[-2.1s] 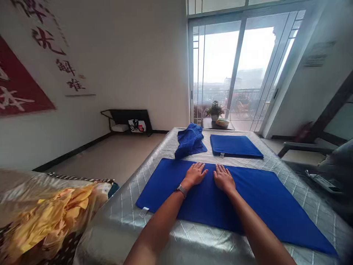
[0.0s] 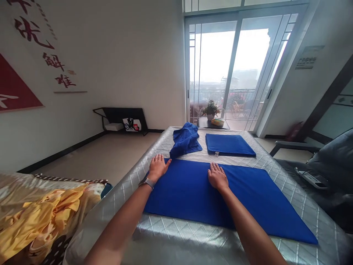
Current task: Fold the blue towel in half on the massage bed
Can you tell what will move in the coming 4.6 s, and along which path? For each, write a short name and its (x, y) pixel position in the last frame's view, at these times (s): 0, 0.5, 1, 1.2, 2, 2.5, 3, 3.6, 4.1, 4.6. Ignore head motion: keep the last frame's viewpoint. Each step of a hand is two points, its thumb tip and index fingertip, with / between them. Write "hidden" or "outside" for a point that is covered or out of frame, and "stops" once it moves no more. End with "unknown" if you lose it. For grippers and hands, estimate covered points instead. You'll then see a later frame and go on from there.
left hand: (171, 160)/(163, 155) (202, 171)/(197, 164) (160, 175)/(154, 168) (161, 174)/(155, 168) (206, 190)/(201, 178) (155, 190)/(149, 179) (156, 189)/(149, 178) (156, 190)/(149, 178) (155, 190)/(149, 178) (155, 179)/(151, 171)
right hand: (209, 170)/(211, 163) (209, 170)/(211, 163) (210, 169)/(212, 161) (212, 173)/(212, 163) (210, 190)/(211, 180) (210, 190)/(212, 179) (263, 206)/(263, 193) (223, 191)/(223, 179) (254, 191)/(257, 183) (269, 192)/(269, 182)

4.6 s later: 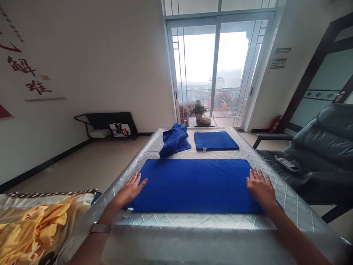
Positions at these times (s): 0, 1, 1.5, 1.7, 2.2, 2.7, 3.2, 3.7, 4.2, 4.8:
left hand: (146, 179)/(142, 173) (161, 166)/(160, 161) (153, 164)/(149, 161) (154, 163)/(150, 160) (154, 164)/(151, 160) (155, 164)/(151, 160) (169, 160)/(168, 157) (179, 167)/(177, 161) (155, 163)/(152, 159) (213, 186)/(217, 181)
right hand: (248, 177)/(249, 169) (242, 165)/(244, 160) (242, 165)/(244, 160) (242, 164)/(244, 160) (243, 165)/(244, 160) (243, 164)/(244, 160) (201, 165)/(201, 159) (208, 167)/(210, 161) (243, 164)/(244, 160) (244, 163)/(244, 159)

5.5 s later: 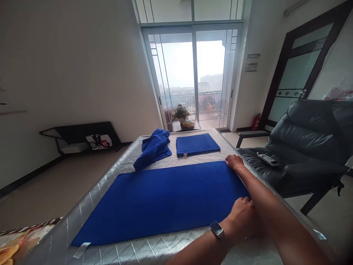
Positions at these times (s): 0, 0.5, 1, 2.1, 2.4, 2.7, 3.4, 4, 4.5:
blue towel: (178, 197) (179, 196) (180, 195) (150, 204) (151, 204) (146, 204) (134, 190) (143, 248) outside
right hand: (226, 161)/(226, 161) (228, 160)/(228, 161) (225, 160)/(227, 161) (121, 175)/(119, 174) (123, 176)/(123, 175) (121, 167)/(121, 167) (172, 142)/(179, 139) (229, 178)/(236, 172) (340, 212)/(324, 189)

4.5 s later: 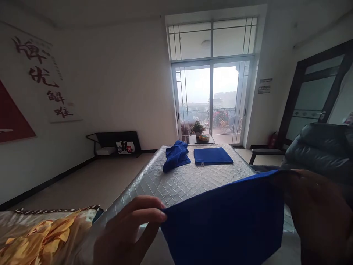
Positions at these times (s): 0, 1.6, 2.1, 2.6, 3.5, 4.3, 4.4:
blue towel: (226, 222) (202, 208) (198, 227) (199, 235) (198, 185) stops
left hand: (159, 213)/(163, 218) (160, 217)/(164, 214) (143, 215)/(146, 209) (142, 193)/(142, 191) (173, 198)/(173, 200) (168, 205)/(171, 205) (169, 205)/(171, 205)
right hand: (280, 177)/(281, 172) outside/(229, 262) unknown

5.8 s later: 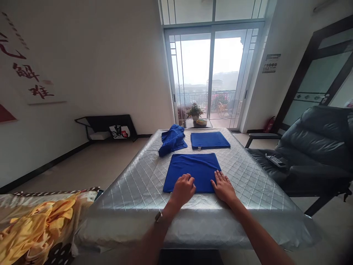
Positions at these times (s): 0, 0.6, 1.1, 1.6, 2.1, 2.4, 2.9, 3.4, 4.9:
left hand: (193, 183)/(195, 181) (190, 180)/(185, 171) (184, 186)/(175, 175) (185, 188)/(174, 175) (215, 171)/(211, 165) (194, 171)/(188, 165) (179, 173)/(171, 166) (178, 173)/(171, 167) (182, 158)/(176, 155)
right hand: (211, 181)/(215, 172) (212, 181)/(215, 172) (212, 181)/(215, 173) (209, 169)/(213, 163) (211, 171)/(213, 164) (210, 170)/(213, 163) (210, 166)/(212, 160) unknown

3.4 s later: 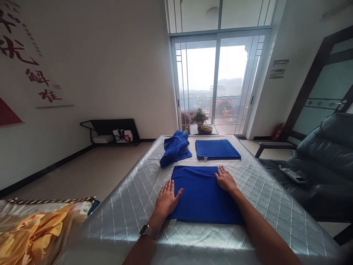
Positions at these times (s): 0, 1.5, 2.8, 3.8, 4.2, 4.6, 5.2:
left hand: (182, 189)/(173, 181) (186, 171)/(179, 166) (214, 170)/(208, 165) (185, 169)/(179, 165) (186, 170)/(179, 165) (186, 170)/(179, 165) (221, 179)/(217, 171)

